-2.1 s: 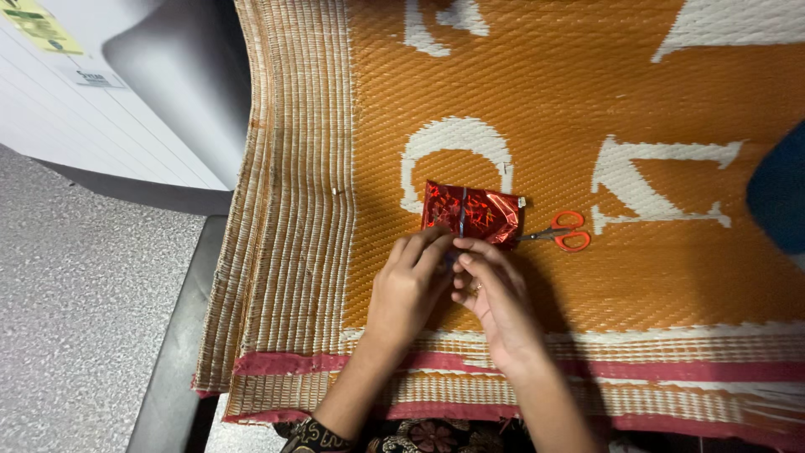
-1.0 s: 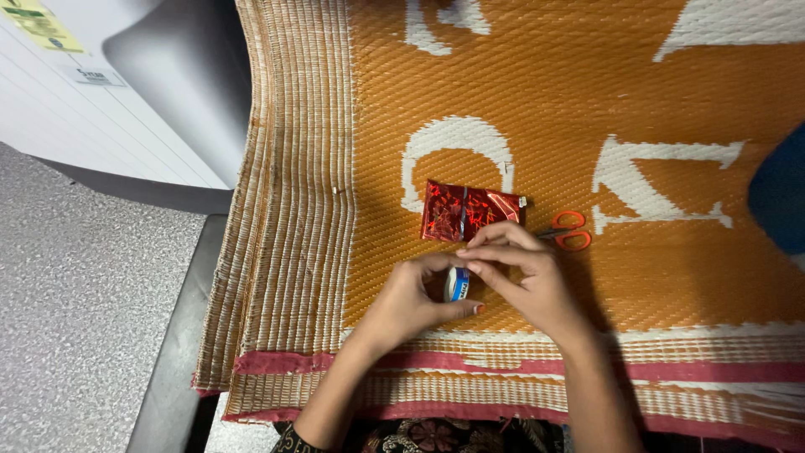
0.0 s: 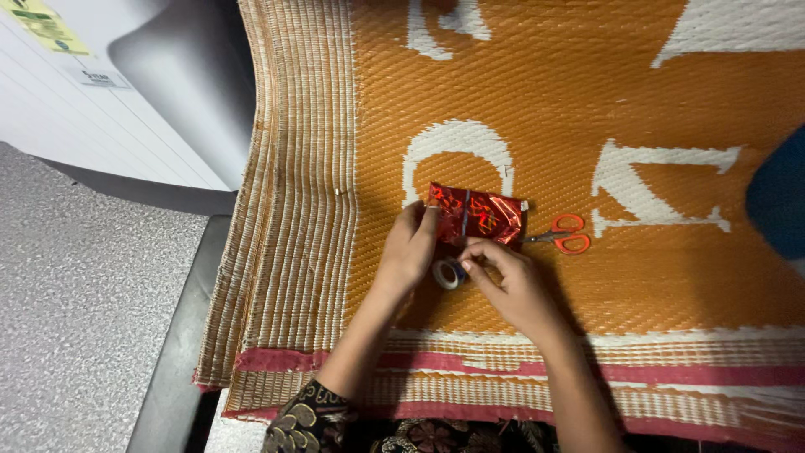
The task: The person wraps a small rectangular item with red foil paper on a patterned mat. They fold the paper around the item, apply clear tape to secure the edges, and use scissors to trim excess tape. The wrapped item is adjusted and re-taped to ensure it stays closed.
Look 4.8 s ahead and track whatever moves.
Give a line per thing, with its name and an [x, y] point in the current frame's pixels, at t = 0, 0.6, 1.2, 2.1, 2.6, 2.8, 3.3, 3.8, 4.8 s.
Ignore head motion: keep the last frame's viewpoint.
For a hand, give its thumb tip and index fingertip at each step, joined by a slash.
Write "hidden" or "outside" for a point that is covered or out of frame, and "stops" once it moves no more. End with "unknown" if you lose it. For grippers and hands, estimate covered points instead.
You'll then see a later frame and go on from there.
red foil-wrapped package: [477, 216] [489, 220] [493, 222] [511, 210] [509, 213] [513, 215] [516, 216] [519, 230] [486, 201]
small blue tape roll: [449, 273] [475, 270] [471, 278] [485, 267] [487, 272] [488, 275] [489, 276] [487, 280] [474, 259]
left hand: [432, 204]/[424, 200] [457, 240]/[454, 212] [470, 252]/[423, 192] [487, 243]/[450, 176] [481, 249]/[447, 187] [484, 253]/[455, 187] [484, 254]/[456, 189] [488, 259]/[462, 189] [459, 225]/[445, 208]
right hand: [467, 264]/[465, 253] [494, 270]/[487, 261] [485, 268]/[485, 260] [496, 260]/[501, 250] [498, 260]/[499, 248] [499, 261]/[500, 248] [498, 260]/[498, 244] [499, 268]/[506, 222] [470, 274]/[489, 253]

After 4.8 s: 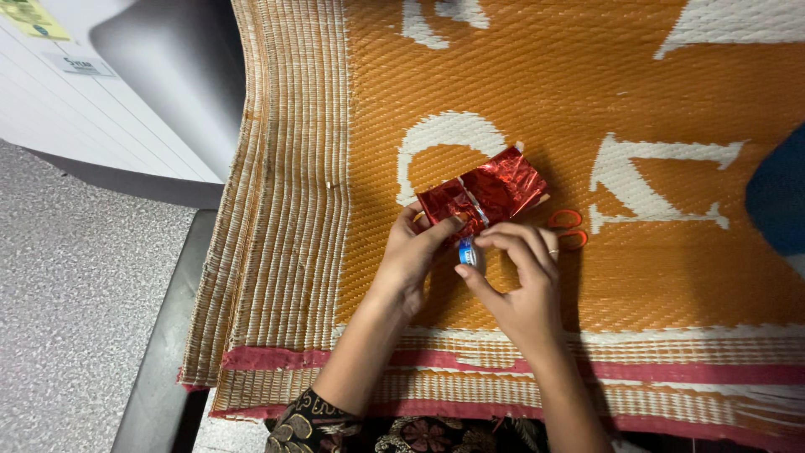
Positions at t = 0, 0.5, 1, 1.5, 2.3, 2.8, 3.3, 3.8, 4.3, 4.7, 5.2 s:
red foil-wrapped package: [483, 195] [476, 199] [486, 199] [482, 193] [473, 174] [470, 163] [452, 177] [438, 167] [439, 164] [430, 158] [441, 165]
small blue tape roll: [469, 254] [474, 255] [480, 250] [490, 246] [482, 228] [467, 225] [466, 219] [454, 212] [456, 210] [453, 204] [468, 211]
orange-handled scissors: [565, 230] [565, 230] [565, 230] [565, 230] [565, 230] [557, 234] [538, 239] [491, 244] [444, 269] [451, 262] [462, 253]
left hand: [455, 219]/[441, 202] [451, 223]/[442, 205] [456, 223]/[444, 188] [456, 227]/[459, 223] [452, 215]/[458, 202] [437, 202]/[449, 193] [433, 200]/[455, 213] [428, 200]/[443, 204] [430, 194]/[441, 200] [427, 192]/[428, 186] [442, 197]/[434, 191]
right hand: [465, 269]/[485, 248] [472, 269]/[486, 264] [477, 257]/[486, 258] [482, 247]/[497, 259] [514, 217]/[502, 220] [581, 235]/[568, 213] [545, 255]/[557, 240] [501, 264]/[484, 264] [466, 280]/[441, 297] [472, 269]/[446, 289] [473, 253]/[453, 266]

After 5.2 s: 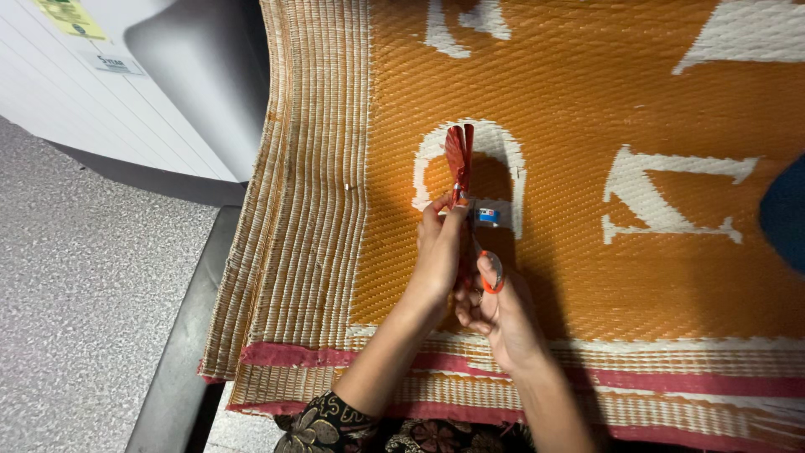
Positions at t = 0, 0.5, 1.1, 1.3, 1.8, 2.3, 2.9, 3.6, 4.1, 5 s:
red foil-wrapped package: [459, 170] [456, 170] [454, 174] [459, 176] [446, 191] [455, 189] [487, 208] [481, 217] [482, 223] [500, 207]
small blue tape roll: [485, 216] [484, 215] [482, 218] [487, 218] [486, 252] stops
orange-handled scissors: [482, 258] [478, 260] [476, 262] [481, 258] [512, 243] [550, 218] [566, 215] stops
left hand: [460, 202]/[451, 195] [458, 207]/[444, 198] [452, 210]/[454, 204] [456, 210]/[461, 209] [435, 208]/[464, 208] [448, 198]/[446, 224] [477, 251]/[481, 244] [451, 220]/[460, 209] [450, 219]/[463, 213] [495, 255]/[493, 228]
right hand: [490, 258]/[468, 271] [485, 261]/[468, 273] [480, 261]/[469, 273] [486, 258]/[474, 271] [507, 257]/[498, 257] [565, 231]/[576, 208] [523, 226]/[527, 206] [515, 230]/[513, 218] [516, 229]/[516, 212] [499, 228]/[511, 213]

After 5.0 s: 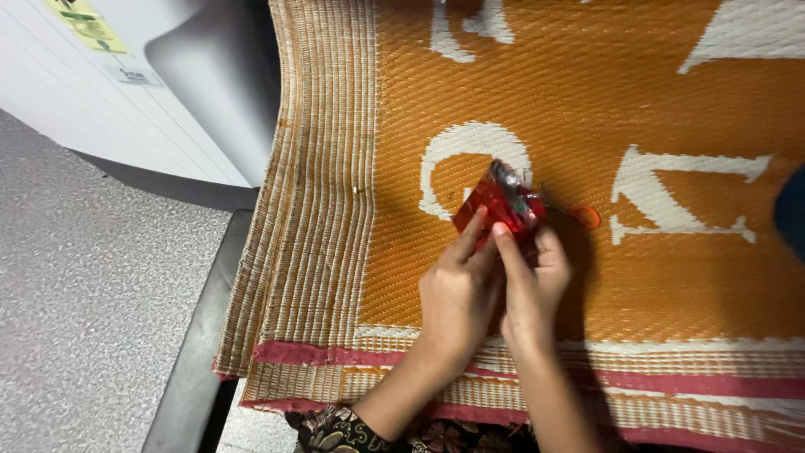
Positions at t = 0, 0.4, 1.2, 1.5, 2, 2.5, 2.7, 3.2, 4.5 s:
red foil-wrapped package: [501, 210] [486, 236] [460, 258] [464, 257] [461, 263] [459, 268] [460, 269] [466, 268] [478, 275]
left hand: [496, 257]/[494, 231] [464, 231]/[450, 199] [456, 239]/[469, 239] [455, 260]/[459, 250] [444, 238]/[452, 224] [436, 260]/[445, 241] [435, 268]/[445, 251] [446, 280]/[454, 260] [476, 314]/[464, 267]
right hand: [500, 230]/[512, 216] [505, 238]/[506, 222] [482, 252]/[486, 234] [482, 256]/[478, 236] [471, 240]/[472, 226] [477, 256]/[473, 243] [480, 267]/[474, 254] [493, 279]/[486, 267] [546, 267]/[534, 251]

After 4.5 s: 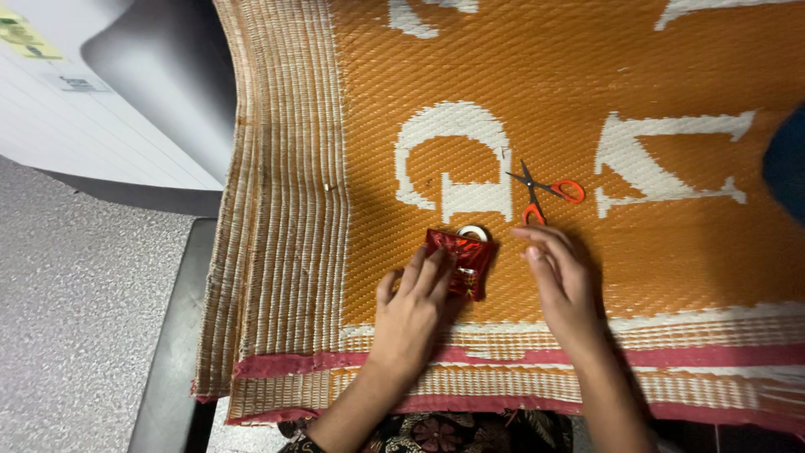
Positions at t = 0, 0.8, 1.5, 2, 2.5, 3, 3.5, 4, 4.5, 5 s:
red foil-wrapped package: [463, 263] [438, 238] [436, 233] [444, 217] [438, 228] [443, 226] [437, 210] stops
small blue tape roll: [473, 235] hidden hidden hidden [493, 221] [483, 220] [476, 233] [483, 244] [485, 256] [475, 249]
left hand: [463, 303]/[448, 256] [404, 251]/[433, 245] [433, 262]/[446, 262] [427, 262]/[427, 220] [432, 271]/[436, 237] [434, 272]/[436, 226] [458, 256]/[443, 212] [485, 270]/[474, 218] [489, 275]/[473, 237] [470, 256]/[475, 248]
right hand: [530, 250]/[517, 233] [479, 264]/[479, 222] [460, 219]/[456, 191] [462, 228]/[461, 199] [488, 239]/[489, 219] [495, 242]/[496, 218] [489, 258]/[490, 233] [507, 264]/[483, 248] [511, 270]/[487, 273] [490, 274]/[474, 253]

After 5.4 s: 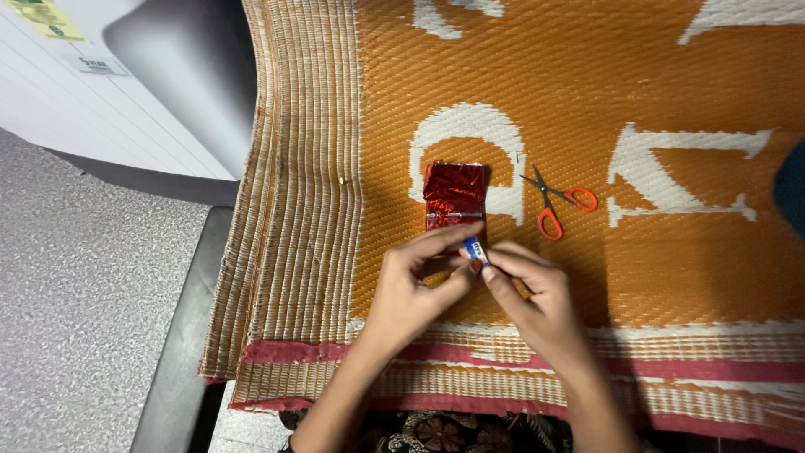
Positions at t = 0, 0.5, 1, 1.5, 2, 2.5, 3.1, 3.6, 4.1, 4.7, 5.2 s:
small blue tape roll: [475, 252] [470, 285] [478, 305] [478, 303] [472, 301] [495, 260] [489, 256] [475, 241] [497, 230] [487, 236] [485, 232]
left hand: [470, 274]/[477, 228] [453, 282]/[467, 259] [449, 299]/[458, 299] [468, 321]/[466, 302] [469, 329]/[451, 308] [470, 255]/[476, 233] [472, 238]/[511, 231] [470, 248]/[480, 220] [465, 218]/[480, 208] [472, 234]/[482, 221] [465, 244]/[484, 216]
right hand: [486, 276]/[471, 256] [483, 299]/[466, 282] [499, 322]/[486, 305] [494, 325]/[485, 305] [487, 321]/[475, 295] [500, 284]/[492, 263] [519, 274]/[496, 286] [480, 257]/[482, 255] [497, 251]/[495, 243] [503, 248]/[489, 239] [506, 233]/[490, 237]

